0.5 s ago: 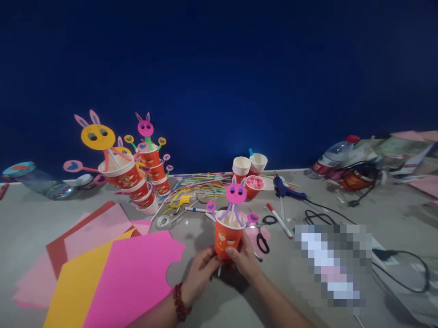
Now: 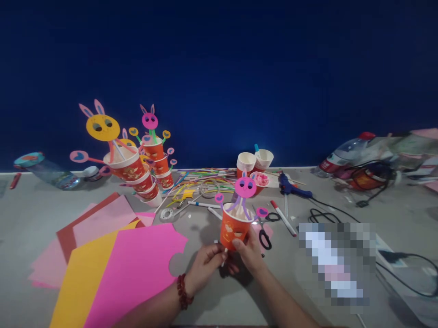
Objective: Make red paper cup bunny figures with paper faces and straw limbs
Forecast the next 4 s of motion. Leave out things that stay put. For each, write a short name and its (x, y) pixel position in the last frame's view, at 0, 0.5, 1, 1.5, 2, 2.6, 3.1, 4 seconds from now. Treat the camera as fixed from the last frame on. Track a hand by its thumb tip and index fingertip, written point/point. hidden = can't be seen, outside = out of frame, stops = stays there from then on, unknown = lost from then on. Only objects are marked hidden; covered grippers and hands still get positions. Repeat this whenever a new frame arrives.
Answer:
red paper cup bunny with pink face and purple straw arms: (235, 230) (233, 229) (223, 231) (211, 228) (199, 224) (197, 223) (199, 221) (196, 217)
black-handled scissors: (263, 228) (263, 228) (263, 228) (263, 228) (263, 224) (268, 222) (268, 235) (250, 251)
left hand: (231, 251)/(234, 265) (229, 249)/(232, 267) (213, 245)/(212, 221) unknown
right hand: (231, 237)/(230, 220) (229, 239)/(230, 223) (222, 249)/(220, 222) (221, 243)/(219, 235) (267, 234)/(268, 221) (275, 228)/(279, 231) (268, 243)/(273, 244) (256, 257)/(261, 259)

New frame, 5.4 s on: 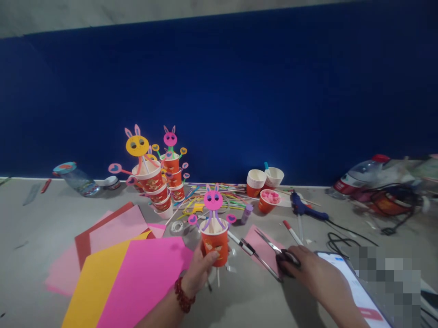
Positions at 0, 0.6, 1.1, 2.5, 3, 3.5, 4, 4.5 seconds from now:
red paper cup bunny with pink face and purple straw arms: (215, 243) (213, 242) (216, 244) (218, 249) (221, 252) stops
left hand: (217, 251)/(222, 238) (218, 249)/(219, 238) (222, 253)/(223, 244) (220, 259)/(226, 247) (223, 269)/(228, 250) (226, 269)/(229, 249) (223, 268)/(228, 250) (222, 268)/(226, 251)
right hand: (284, 258)/(286, 259) (220, 264)/(224, 250) (219, 267)/(215, 270) (222, 272)/(218, 274) unknown

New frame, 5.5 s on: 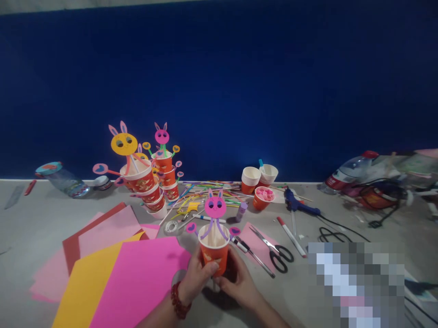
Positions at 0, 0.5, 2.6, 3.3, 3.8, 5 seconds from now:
red paper cup bunny with pink face and purple straw arms: (214, 250) (219, 250) (219, 251) (223, 249) (223, 255) (216, 263)
right hand: (218, 276)/(216, 248) (222, 273)/(219, 244) (221, 271)/(218, 245) (221, 269)/(227, 241) (223, 269)/(228, 245) (237, 255)/(234, 247)

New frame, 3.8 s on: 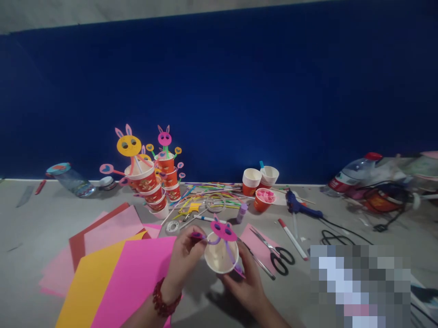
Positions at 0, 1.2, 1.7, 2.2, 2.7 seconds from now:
red paper cup bunny with pink face and purple straw arms: (222, 254) (215, 262) stops
left hand: (207, 237)/(203, 243) (219, 257)/(214, 235) (218, 259)/(217, 237) (220, 261)/(217, 238) (219, 263)/(218, 238)
right hand: (222, 268)/(228, 244) (236, 254)/(233, 247) (235, 256)/(232, 250) stops

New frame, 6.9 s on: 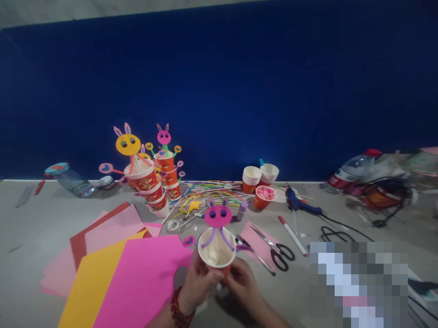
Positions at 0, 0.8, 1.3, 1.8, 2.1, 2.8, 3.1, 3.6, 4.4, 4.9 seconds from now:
red paper cup bunny with pink face and purple straw arms: (217, 252) (216, 253) (215, 250) (217, 243) (215, 239) (209, 235) (205, 234) (213, 228) (209, 223) (205, 218)
left hand: (222, 273)/(216, 247) (216, 265)/(219, 244) (216, 256)/(219, 241) (224, 255)/(217, 236) (222, 248)/(215, 233) (216, 243)/(210, 230) (211, 241)/(207, 232) (217, 251)/(216, 237) (212, 250)/(214, 252) (207, 247)/(208, 241)
right hand: (217, 274)/(215, 275) (215, 274)/(215, 281) (216, 273)/(215, 279) (219, 267)/(214, 271) (218, 265)/(217, 274) (213, 267)/(218, 277) (213, 269)/(217, 276) (217, 266)/(219, 270) (279, 255)/(278, 253) (286, 256)/(284, 255)

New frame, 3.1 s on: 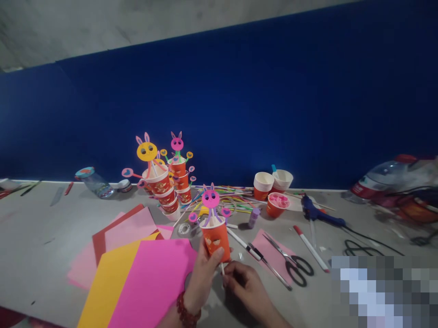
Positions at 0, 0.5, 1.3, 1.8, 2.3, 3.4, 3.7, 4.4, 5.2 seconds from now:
red paper cup bunny with pink face and purple straw arms: (216, 239) (224, 233) (219, 228) (215, 223) (221, 224) (228, 236) (228, 237) (225, 240) (220, 242)
black-handled scissors: (289, 260) (289, 260) (288, 259) (298, 260) (254, 290) (240, 280) (239, 281) (235, 280) (281, 269)
left hand: (221, 246)/(217, 236) (227, 256)/(226, 242) (223, 255)/(225, 258) (217, 251)/(219, 246) (217, 257)/(219, 248) (219, 268)/(221, 261) (219, 268)/(220, 263) (217, 269)/(219, 264) (195, 249)/(198, 246)
right hand: (223, 274)/(227, 283) (227, 272)/(229, 276) (295, 267)/(294, 265) (302, 267)/(300, 267) (257, 308)/(266, 297) (243, 299)/(252, 287) (241, 298)/(251, 288) (234, 296)/(250, 287) (282, 277)/(292, 284)

